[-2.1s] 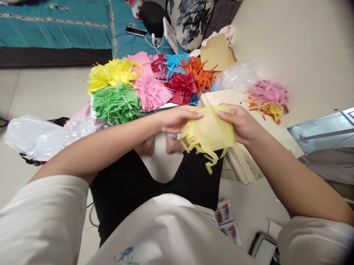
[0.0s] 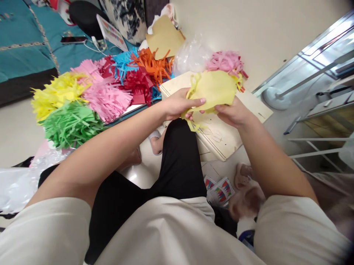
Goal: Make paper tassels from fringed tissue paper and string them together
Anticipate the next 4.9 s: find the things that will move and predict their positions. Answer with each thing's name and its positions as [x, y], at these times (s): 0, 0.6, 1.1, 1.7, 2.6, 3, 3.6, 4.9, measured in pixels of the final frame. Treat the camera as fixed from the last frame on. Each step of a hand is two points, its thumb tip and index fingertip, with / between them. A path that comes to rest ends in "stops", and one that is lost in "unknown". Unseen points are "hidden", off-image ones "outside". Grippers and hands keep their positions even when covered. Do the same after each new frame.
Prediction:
yellow fringed tissue paper sheet: [213, 90] [202, 108] [214, 116] [210, 110] [206, 112] [200, 111] [200, 112] [218, 114]
left hand: [212, 100]/[204, 102] [179, 108]/[177, 102] [205, 104]/[215, 103] [210, 121]/[210, 113] [194, 106]/[193, 100] [188, 101]/[187, 99] [177, 89]/[175, 87] [211, 116]/[209, 121]
right hand: [211, 106]/[205, 101] [216, 117]/[232, 123] [214, 127]/[230, 133] [214, 119]/[212, 109] [210, 123]/[211, 113] [210, 124]/[210, 114] [210, 125]/[210, 114] [221, 122]/[218, 122]

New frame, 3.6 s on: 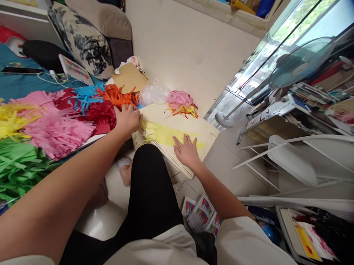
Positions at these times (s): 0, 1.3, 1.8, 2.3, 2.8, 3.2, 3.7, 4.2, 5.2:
yellow fringed tissue paper sheet: [165, 135] [180, 135] [180, 136] [181, 137] [177, 137] [177, 137] [177, 138] [177, 137] [180, 137]
left hand: [141, 117]/[140, 115] [175, 138]/[174, 142] [174, 139]/[173, 143] [174, 140]/[173, 143] [169, 142]/[171, 144] [167, 143]/[170, 145] [168, 143]/[170, 145] [168, 142]/[171, 145] [173, 141]/[173, 143]
right hand: [174, 145]/[174, 136] [183, 142]/[182, 142] [183, 142]/[182, 141] [182, 142]/[182, 142] [181, 144]/[178, 144] [180, 145]/[177, 145] [181, 145]/[177, 144] [181, 145]/[177, 145] [183, 143]/[182, 145]

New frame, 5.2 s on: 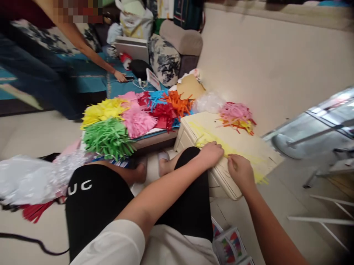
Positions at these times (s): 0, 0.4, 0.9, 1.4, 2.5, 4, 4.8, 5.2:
yellow fringed tissue paper sheet: [227, 152] [227, 152] [228, 151] [225, 152] [221, 153] [219, 152] [225, 154] [222, 153]
left hand: [218, 154]/[216, 155] [220, 153]/[218, 155] [219, 153]/[217, 155] [216, 154]/[216, 155] [212, 146]/[216, 144] [212, 143]/[213, 142] [225, 171]/[221, 155] [218, 169]/[217, 151]
right hand: [228, 159]/[226, 160] [229, 159]/[227, 159] [229, 159]/[227, 159] [228, 158]/[230, 165] [229, 153]/[233, 161] [229, 153]/[228, 157] [236, 156]/[234, 151] [223, 165]/[220, 155]

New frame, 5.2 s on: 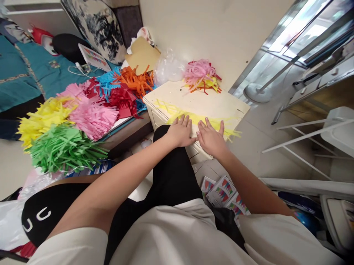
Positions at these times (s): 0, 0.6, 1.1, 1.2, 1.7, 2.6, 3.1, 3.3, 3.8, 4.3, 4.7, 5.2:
left hand: [195, 137]/[191, 120] [188, 124]/[189, 124] [187, 120]/[187, 122] [186, 119]/[187, 122] [188, 123]/[189, 126] [184, 119]/[182, 119] [185, 118]/[184, 119] [185, 119]/[184, 119] [185, 119]/[183, 117] [199, 138]/[196, 125] [197, 134]/[194, 121] [188, 130]/[185, 119]
right hand: [199, 131]/[196, 123] [202, 130]/[198, 129] [200, 126]/[195, 128] [201, 126]/[195, 128] [199, 128]/[196, 128] [202, 124]/[203, 129] [203, 123]/[203, 127] [203, 123]/[203, 126] [203, 122]/[203, 126] [203, 122]/[203, 124] [200, 126]/[195, 121] [203, 129]/[199, 121]

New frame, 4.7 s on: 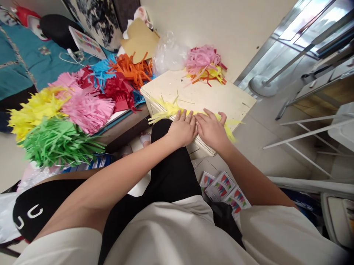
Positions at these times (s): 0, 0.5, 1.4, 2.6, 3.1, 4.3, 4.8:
left hand: [198, 130]/[195, 115] [188, 126]/[186, 113] [185, 127]/[188, 117] [188, 114]/[188, 117] [185, 115]/[186, 118] [186, 113]/[188, 112] [187, 118]/[189, 122]
right hand: [201, 121]/[196, 115] [204, 124]/[200, 116] [206, 124]/[201, 117] [201, 119]/[198, 118] [204, 119]/[201, 123] [202, 113]/[203, 117] [192, 123]/[188, 115]

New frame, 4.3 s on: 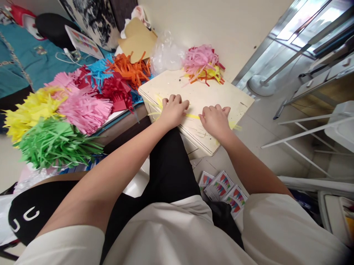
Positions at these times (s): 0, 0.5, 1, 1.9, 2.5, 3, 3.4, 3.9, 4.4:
left hand: [184, 112]/[187, 111] [185, 118]/[188, 121] [182, 116]/[186, 120] [186, 114]/[188, 116] [186, 114]/[187, 118] [181, 113]/[183, 116] stops
right hand: [200, 112]/[201, 116] [191, 122]/[186, 114] [201, 123]/[196, 117] [199, 117]/[194, 120] [201, 116]/[197, 119] [199, 116]/[201, 120] [198, 115]/[201, 120] [199, 124]/[194, 121] [204, 127]/[200, 120]

